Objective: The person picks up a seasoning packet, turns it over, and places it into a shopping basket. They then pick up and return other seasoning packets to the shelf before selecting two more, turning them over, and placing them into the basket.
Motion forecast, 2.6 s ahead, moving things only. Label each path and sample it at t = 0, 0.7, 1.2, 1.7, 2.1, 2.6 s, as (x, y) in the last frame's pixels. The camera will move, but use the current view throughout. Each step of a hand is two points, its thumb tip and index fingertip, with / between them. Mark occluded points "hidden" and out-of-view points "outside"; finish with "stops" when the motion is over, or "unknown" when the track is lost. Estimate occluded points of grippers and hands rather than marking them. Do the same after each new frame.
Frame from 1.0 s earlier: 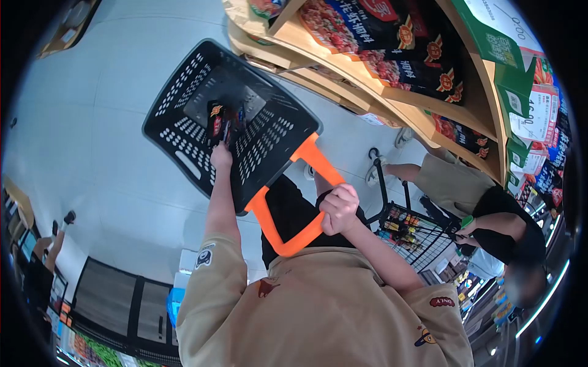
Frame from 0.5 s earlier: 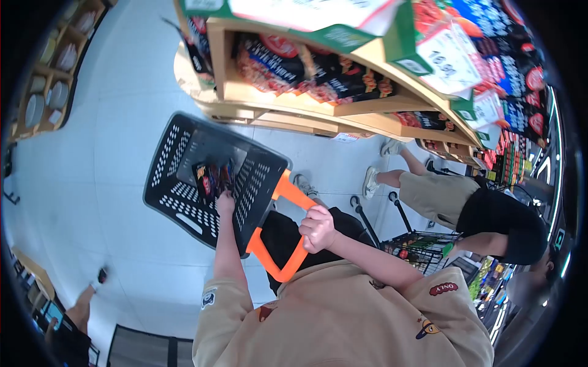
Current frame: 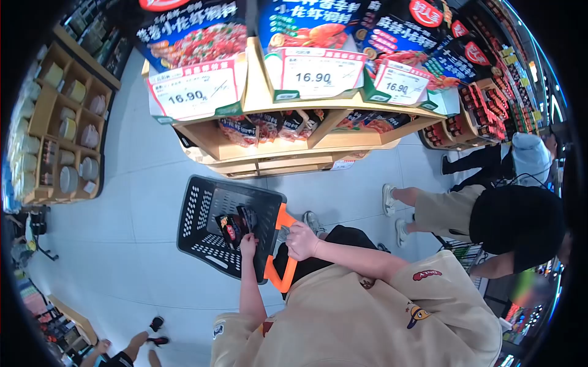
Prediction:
black shopping basket with orange handle: (231, 228) (258, 236) (226, 222) (187, 218) (157, 210) (132, 187)
left hand: (251, 235)/(253, 233) (300, 248)/(292, 253) (256, 252)/(249, 254) (214, 242)/(207, 243) (185, 229)/(179, 229) (160, 213)/(156, 213)
right hand: (291, 249)/(294, 246) (331, 202)/(329, 202) (368, 224)/(369, 226) (319, 204)/(319, 206) (280, 212)/(279, 213) (153, 197)/(152, 192)

